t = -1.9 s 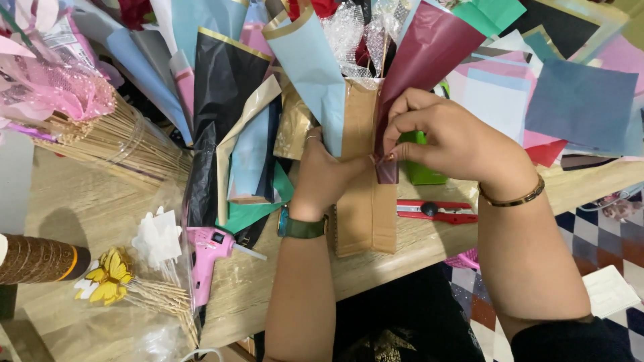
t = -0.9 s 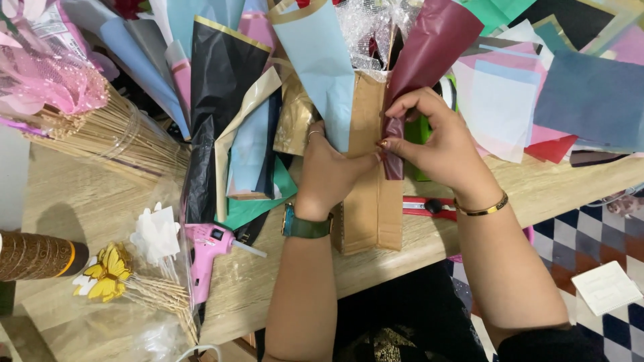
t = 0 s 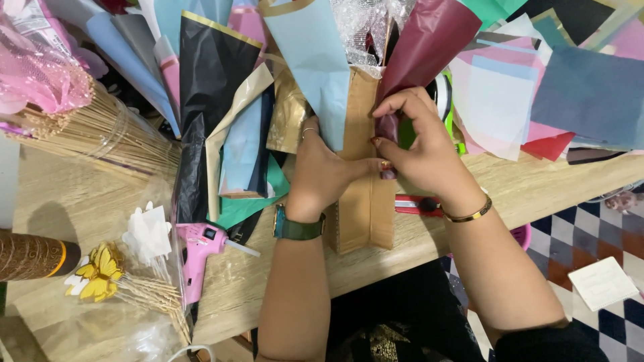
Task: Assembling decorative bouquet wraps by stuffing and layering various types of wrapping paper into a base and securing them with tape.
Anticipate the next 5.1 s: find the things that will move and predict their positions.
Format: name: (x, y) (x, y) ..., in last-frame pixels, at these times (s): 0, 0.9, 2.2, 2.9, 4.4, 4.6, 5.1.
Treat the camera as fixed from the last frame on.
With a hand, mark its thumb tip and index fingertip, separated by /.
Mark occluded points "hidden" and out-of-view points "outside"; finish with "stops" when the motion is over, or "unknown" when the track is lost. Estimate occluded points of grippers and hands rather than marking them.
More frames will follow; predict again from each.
red wrapping paper sheet: (548, 145) (548, 145) (548, 145) (548, 145) (550, 137) (557, 136) (592, 121)
slate blue paper square: (588, 96) (588, 96) (588, 96) (588, 96) (588, 96) (588, 96) (594, 63)
left hand: (398, 158)/(321, 112) (368, 133)/(320, 115) (375, 135)/(316, 111) (380, 132)/(319, 113) (546, 164)/(545, 153) (530, 147)/(535, 133) (544, 102)/(526, 83)
right hand: (379, 143)/(376, 113) (381, 137)/(389, 102) (390, 129)/(406, 106) (389, 126)/(406, 102) (541, 143)/(553, 148) (542, 143)/(546, 143) (631, 127)/(633, 130)

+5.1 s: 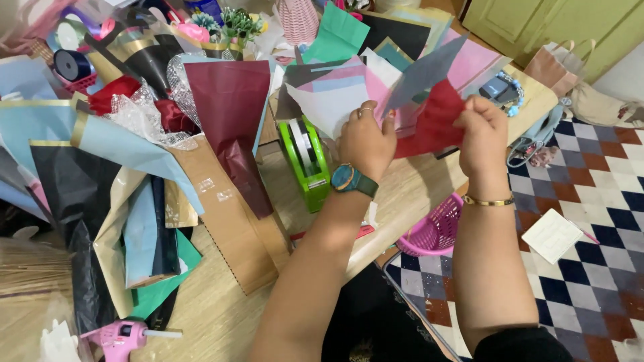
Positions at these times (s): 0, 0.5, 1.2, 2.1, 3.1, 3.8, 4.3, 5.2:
red wrapping paper sheet: (436, 123) (485, 92) (319, 212) (201, 160) (144, 167) (182, 145) (208, 143) (188, 141)
slate blue paper square: (425, 75) (431, 101) (426, 117) stops
left hand: (390, 119)/(375, 106) (416, 143)/(386, 129) (288, 240)/(249, 160) (229, 218)/(200, 191) (205, 212)/(178, 194) (191, 233)/(203, 224) (228, 216)/(203, 195) (200, 216)/(193, 202)
right hand: (461, 121)/(462, 124) (509, 118)/(522, 134) (348, 178)/(302, 131) (264, 189)/(267, 148) (220, 198)/(224, 165) (242, 187)/(229, 162) (239, 190)/(231, 179) (252, 202)/(248, 169)

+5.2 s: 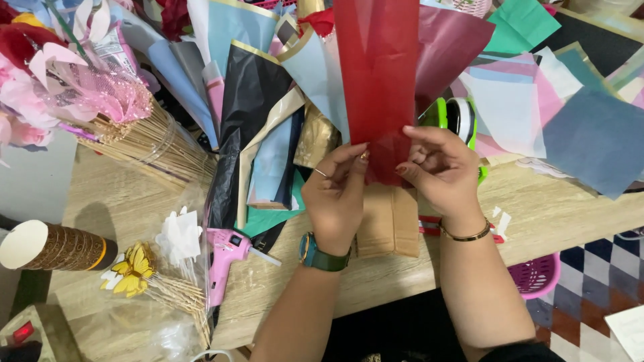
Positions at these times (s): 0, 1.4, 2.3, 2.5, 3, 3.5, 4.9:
red wrapping paper sheet: (378, 80) (380, 99) (381, 95) (374, 100) (385, 98) (369, 91) (376, 100)
left hand: (360, 159)/(362, 142) (366, 155)/(364, 146) (390, 149)/(360, 135) (394, 139)/(363, 132) (408, 160)/(366, 133) (375, 156)/(354, 135) (366, 161)/(351, 154)
right hand: (397, 164)/(411, 130) (395, 155)/(424, 106) (394, 143)/(409, 119) (392, 141)/(397, 131) (401, 140)/(407, 137) (380, 178)/(380, 125) (387, 160)/(384, 152)

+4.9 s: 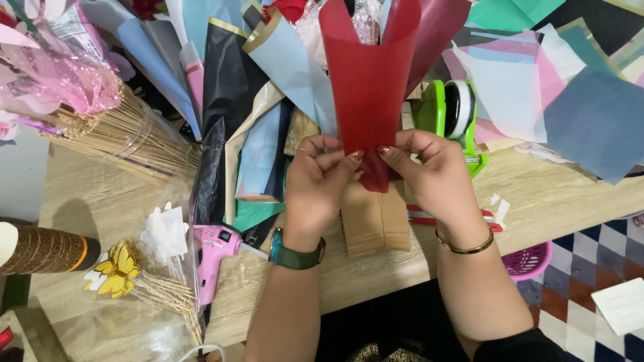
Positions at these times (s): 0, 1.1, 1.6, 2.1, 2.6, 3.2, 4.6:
cardboard bouquet base with light blue and maroon paper cones: (374, 211) (374, 211) (374, 211) (374, 211) (374, 211) (374, 211) (363, 201)
red wrapping paper sheet: (368, 85) (340, 78) (364, 87) (373, 89) (363, 92) (385, 81) (363, 79)
left hand: (358, 152)/(343, 145) (355, 144)/(331, 139) (354, 151)/(353, 151) (355, 149)/(356, 147) (350, 146)/(350, 141) (373, 162)/(345, 149) (374, 137)/(345, 129)
right hand: (381, 150)/(378, 142) (384, 145)/(391, 115) (383, 151)/(384, 138) (380, 148)/(385, 133) (375, 151)/(381, 130) (382, 139)/(406, 106) (364, 132)/(398, 104)

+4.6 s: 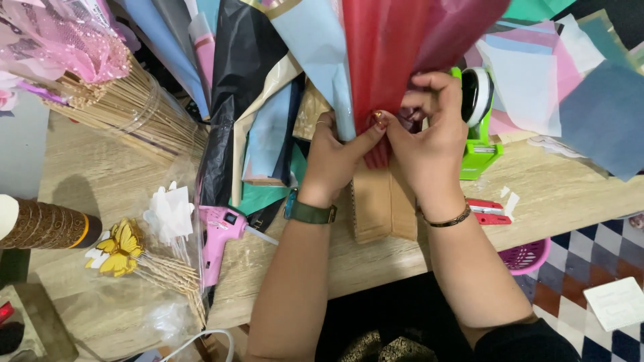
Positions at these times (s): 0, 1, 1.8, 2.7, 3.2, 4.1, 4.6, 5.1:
cardboard bouquet base with light blue and maroon paper cones: (382, 186) (386, 187) (491, 136) (454, 143) (431, 158) (433, 170) (433, 176) (424, 158)
red wrapping paper sheet: (382, 60) (369, 51) (471, 38) (459, 40) (470, 41) (477, 47) (486, 38) (465, 46)
left hand: (392, 122)/(359, 113) (378, 132)/(349, 114) (482, 127)/(434, 107) (447, 130)/(413, 106) (433, 139)/(399, 117) (438, 149)/(404, 126) (434, 147)/(398, 119) (429, 138)/(395, 121)
right hand: (379, 117)/(419, 88) (379, 163)/(380, 105) (479, 133)/(474, 133) (518, 162)/(517, 164) (453, 136)/(451, 139) (422, 130)/(419, 132) (407, 132)/(425, 74) (513, 86)/(510, 57)

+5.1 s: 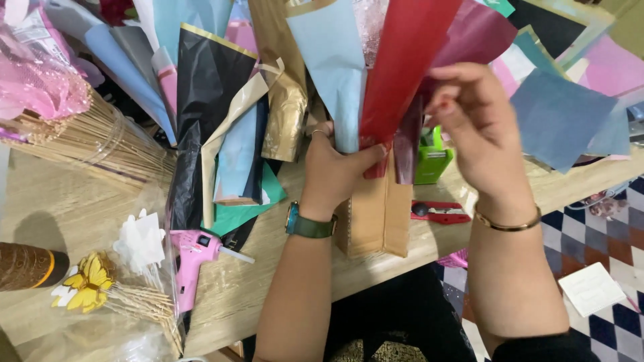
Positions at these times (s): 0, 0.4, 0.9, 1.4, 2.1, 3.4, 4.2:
cardboard bouquet base with light blue and maroon paper cones: (372, 171) (384, 168) (380, 165) (383, 167) stops
red wrapping paper sheet: (402, 68) (404, 71) (392, 74) (400, 70) (415, 73) (427, 74) (416, 69)
left hand: (381, 151)/(352, 137) (403, 146)/(363, 126) (395, 143)/(356, 126) (388, 148)/(356, 129) (399, 156)/(350, 128) (392, 155)/(349, 130) (389, 149)/(340, 125)
right hand: (441, 102)/(435, 77) (434, 147)/(430, 147) (434, 170)/(436, 178) (455, 162)/(445, 165) (402, 145)/(403, 149) (404, 153)/(410, 147) (403, 152)/(418, 124)

